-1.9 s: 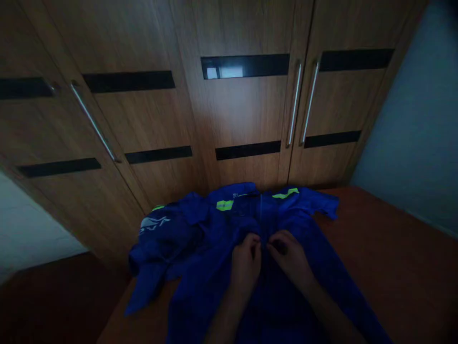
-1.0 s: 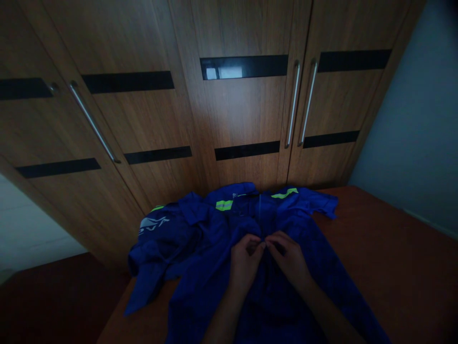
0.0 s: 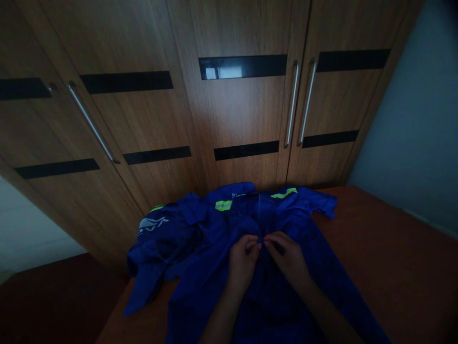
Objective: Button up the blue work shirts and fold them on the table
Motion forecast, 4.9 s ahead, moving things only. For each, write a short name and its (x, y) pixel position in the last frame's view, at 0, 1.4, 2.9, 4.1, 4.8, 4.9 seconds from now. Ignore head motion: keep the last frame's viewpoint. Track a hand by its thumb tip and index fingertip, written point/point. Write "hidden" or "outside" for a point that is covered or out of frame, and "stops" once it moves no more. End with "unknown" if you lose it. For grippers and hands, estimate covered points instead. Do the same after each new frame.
left hand: (262, 245)/(261, 240) (256, 248)/(261, 249) (255, 245)/(261, 245) (259, 246)/(259, 247) (258, 261)/(262, 256) (256, 264)/(260, 259)
right hand: (267, 242)/(262, 240) (271, 251)/(262, 242) (263, 253)/(260, 240) (265, 246)/(262, 245) (267, 247)/(270, 260) (267, 240)/(271, 256)

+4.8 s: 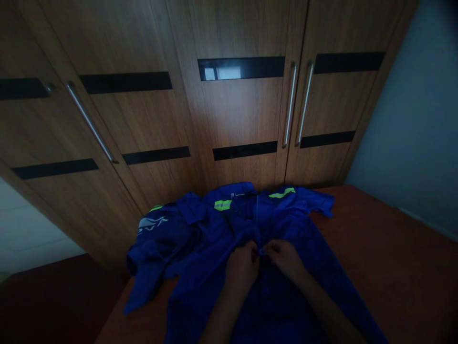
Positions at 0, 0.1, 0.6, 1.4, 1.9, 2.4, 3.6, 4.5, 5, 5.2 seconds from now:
blue work shirt with reflective stripes: (263, 270) (264, 270) (264, 265) (265, 261) (266, 262) (265, 261) (260, 261) stops
left hand: (256, 259)/(260, 254) (255, 262)/(258, 258) (250, 223)/(246, 224) (250, 220)/(252, 216) (254, 217)/(251, 221) (255, 223)/(256, 223) (251, 226)/(252, 224) (251, 229)/(257, 226) (253, 226)/(255, 227) (254, 227)/(252, 227)
right hand: (265, 246)/(268, 258) (266, 239)/(269, 254) (261, 225)/(260, 223) (268, 222)/(266, 212) (273, 226)/(271, 208) (272, 234)/(258, 218) (257, 231)/(254, 225) (255, 235)/(254, 223) (252, 246)/(249, 223) (251, 245)/(247, 223)

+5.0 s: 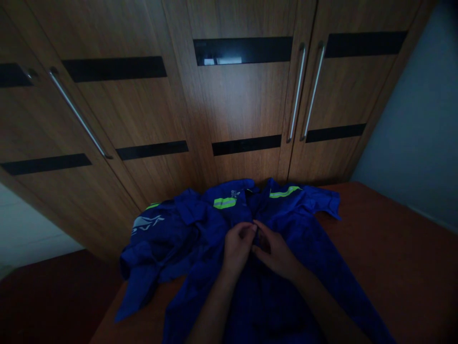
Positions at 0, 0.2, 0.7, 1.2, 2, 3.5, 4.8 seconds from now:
left hand: (255, 228)/(257, 228) (256, 228)/(254, 228) (252, 233)/(252, 228) (256, 230)/(254, 230) (260, 233)/(261, 231) (254, 209)/(249, 213) (252, 212)/(250, 211)
right hand: (253, 249)/(251, 223) (252, 248)/(249, 224) (258, 233)/(255, 228) (260, 234)/(258, 234) (264, 229)/(266, 235) (274, 215)/(268, 203) (259, 220)/(258, 210)

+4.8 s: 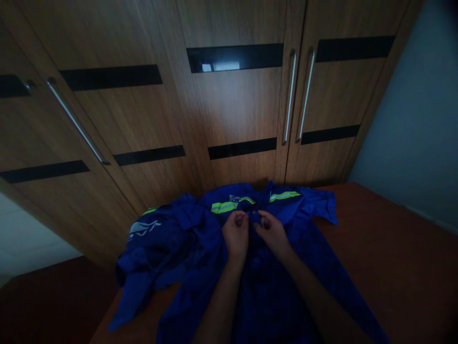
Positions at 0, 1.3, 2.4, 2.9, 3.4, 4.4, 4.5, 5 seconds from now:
left hand: (248, 216)/(246, 215) (249, 222)/(248, 218) (252, 224)/(252, 222) (254, 235)/(256, 235) (251, 209)/(252, 212) (242, 201)/(243, 199) (243, 208)/(244, 207) (244, 212)/(245, 209)
right hand: (254, 223)/(254, 214) (253, 237)/(248, 218) (260, 219)/(259, 222) (262, 228)/(265, 236) (259, 213)/(259, 207) (263, 205)/(261, 199) (258, 209)/(257, 203) (254, 217)/(252, 212)

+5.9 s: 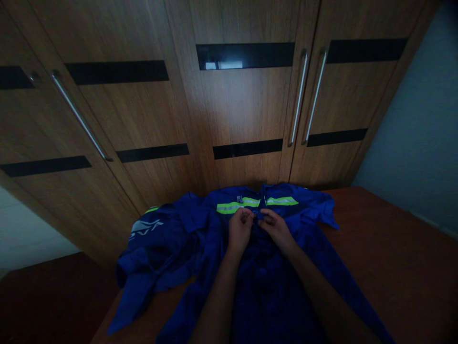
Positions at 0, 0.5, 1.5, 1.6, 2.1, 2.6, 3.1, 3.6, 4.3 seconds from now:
left hand: (254, 215)/(253, 215) (254, 218)/(257, 217) (254, 218)/(254, 216) (256, 218)/(255, 217) (258, 217)/(257, 217) (259, 222)/(258, 216) (255, 225)/(255, 221) (267, 202)/(265, 198) (255, 212)/(256, 206)
right hand: (258, 222)/(258, 213) (256, 225)/(256, 212) (260, 218)/(257, 214) (262, 217)/(258, 216) (264, 214)/(262, 217) (265, 213)/(263, 219) (268, 208)/(268, 212) (273, 207)/(268, 204) (274, 211)/(272, 199)

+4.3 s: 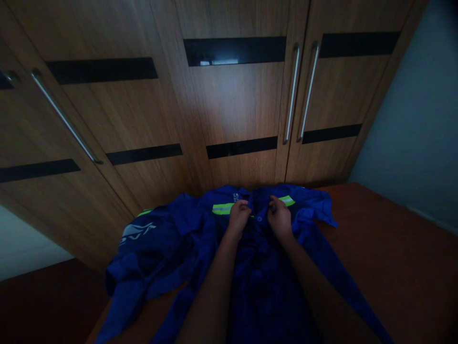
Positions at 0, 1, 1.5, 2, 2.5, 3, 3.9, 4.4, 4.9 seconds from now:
left hand: (251, 212)/(251, 206) (246, 215)/(245, 216) (242, 203)/(239, 202) (246, 204)/(246, 198) (247, 204)/(244, 199) (237, 195)/(234, 198) (250, 202)/(249, 200) stops
right hand: (270, 210)/(268, 198) (267, 210)/(264, 197) (268, 211)/(264, 196) (260, 215)/(255, 199) (260, 216)/(255, 199) (261, 216)/(255, 199) (258, 218)/(255, 201) (255, 225)/(250, 200) (252, 224)/(246, 199)

